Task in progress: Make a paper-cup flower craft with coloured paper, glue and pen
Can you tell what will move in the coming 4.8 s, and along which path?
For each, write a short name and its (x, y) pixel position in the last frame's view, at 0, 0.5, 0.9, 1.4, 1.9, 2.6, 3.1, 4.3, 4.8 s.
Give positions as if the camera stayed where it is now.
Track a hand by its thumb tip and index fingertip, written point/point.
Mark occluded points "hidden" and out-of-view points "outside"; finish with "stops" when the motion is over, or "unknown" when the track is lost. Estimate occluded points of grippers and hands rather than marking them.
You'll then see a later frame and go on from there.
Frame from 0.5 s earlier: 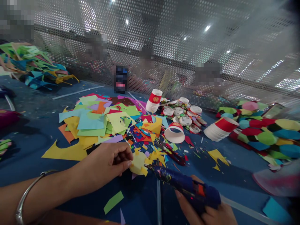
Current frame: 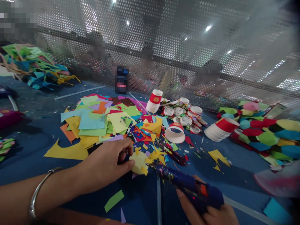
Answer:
dark blue glue gun: hidden (208, 183) (217, 171) (199, 159) (186, 152) (193, 159) stops
round cup base with yellow paper: (139, 162) (138, 163) (138, 163) (139, 163) (140, 156) (145, 149) (149, 153) (150, 149) (145, 134)
left hand: (133, 161)/(130, 158) (139, 145)/(140, 141) (134, 186)/(153, 147) (137, 181)/(154, 151) (135, 166)/(154, 140) (136, 154)/(157, 133) (139, 159)/(162, 139) (147, 150)/(144, 140) (139, 138)/(139, 133)

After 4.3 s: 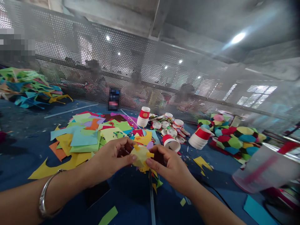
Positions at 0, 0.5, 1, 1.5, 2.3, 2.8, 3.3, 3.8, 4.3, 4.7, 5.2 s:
round cup base with yellow paper: (142, 157) (136, 144) (139, 147) (140, 147) (144, 158) (136, 159) (131, 157) (130, 159) (124, 178) (126, 179) (132, 187)
translucent pen with black tip: (152, 201) (152, 201) (152, 201) (152, 201) (152, 201) (152, 201) (152, 201) (143, 209) (162, 172) (164, 164) (159, 169)
left hand: (139, 158)/(136, 150) (131, 148)/(131, 144) (129, 149)/(136, 150) (130, 150)/(137, 152) (131, 147)/(135, 139) (135, 159)/(133, 145) (131, 158)/(132, 145) (130, 158)/(130, 149) (124, 174)/(124, 163) (125, 193)/(130, 168) (134, 208)/(134, 180)
right hand: (146, 159)/(145, 154) (157, 148)/(157, 152) (149, 156)/(150, 166) (152, 152)/(154, 164) (152, 151)/(153, 160) (149, 149)/(150, 157) (153, 187)/(147, 189) (157, 197)/(154, 199) (157, 178)/(157, 177) (153, 171)/(154, 172) (150, 176)/(149, 176)

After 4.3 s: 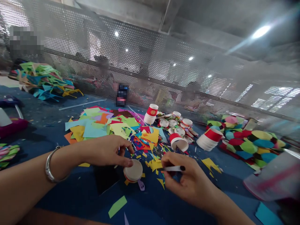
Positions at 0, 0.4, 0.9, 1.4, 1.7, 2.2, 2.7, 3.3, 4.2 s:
round cup base with yellow paper: (133, 171) (135, 172) (141, 180) stops
translucent pen with black tip: (171, 169) (172, 161) (166, 166) (164, 167) (164, 169) (162, 170) (159, 165) (160, 167) (159, 169)
left hand: (135, 167)/(133, 157) (135, 185)/(138, 162) (144, 200)/(143, 174) (142, 197)/(142, 175) (142, 197)/(140, 176) (141, 197)/(143, 174) (140, 198)/(141, 176) stops
right hand: (166, 174)/(166, 173) (163, 167)/(164, 168) (160, 171)/(159, 172) (159, 174)/(160, 176) (160, 176)/(160, 178) (160, 177)/(159, 179) (157, 172)/(157, 176) (156, 168)/(154, 172) (155, 172)/(154, 175)

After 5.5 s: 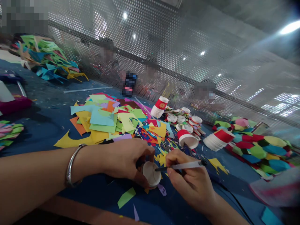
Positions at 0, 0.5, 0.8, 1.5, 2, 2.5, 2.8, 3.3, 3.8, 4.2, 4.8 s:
translucent pen with black tip: (181, 166) (176, 160) (177, 161) (177, 165) (177, 165) (179, 170) (179, 173) (179, 175) (174, 169) (177, 168) (176, 171)
right hand: (170, 167)/(169, 173) (164, 162)/(163, 165) (164, 163)/(163, 165) (166, 165)/(164, 170) (166, 165)/(164, 168) (165, 165)/(162, 169) (164, 168)/(161, 170) (165, 172)/(161, 174) (161, 168)/(159, 170) (164, 167)/(161, 170) (164, 169)/(161, 173)

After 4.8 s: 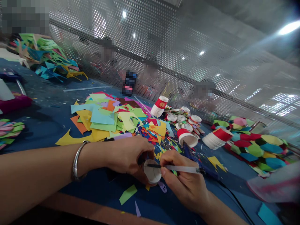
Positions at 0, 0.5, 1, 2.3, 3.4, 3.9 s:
translucent pen with black tip: (177, 168) (178, 171) (176, 162) (179, 166) (179, 171) (182, 173)
left hand: (148, 186)/(151, 166) (152, 189)/(152, 166) (150, 190)/(152, 166) (148, 189)/(152, 167) (154, 189)/(152, 165) (152, 188)/(152, 164)
right hand: (165, 166)/(162, 170) (166, 170)/(164, 175) (164, 164)/(163, 169) (168, 165)/(166, 171) (166, 169)/(164, 175) (170, 173)/(170, 180)

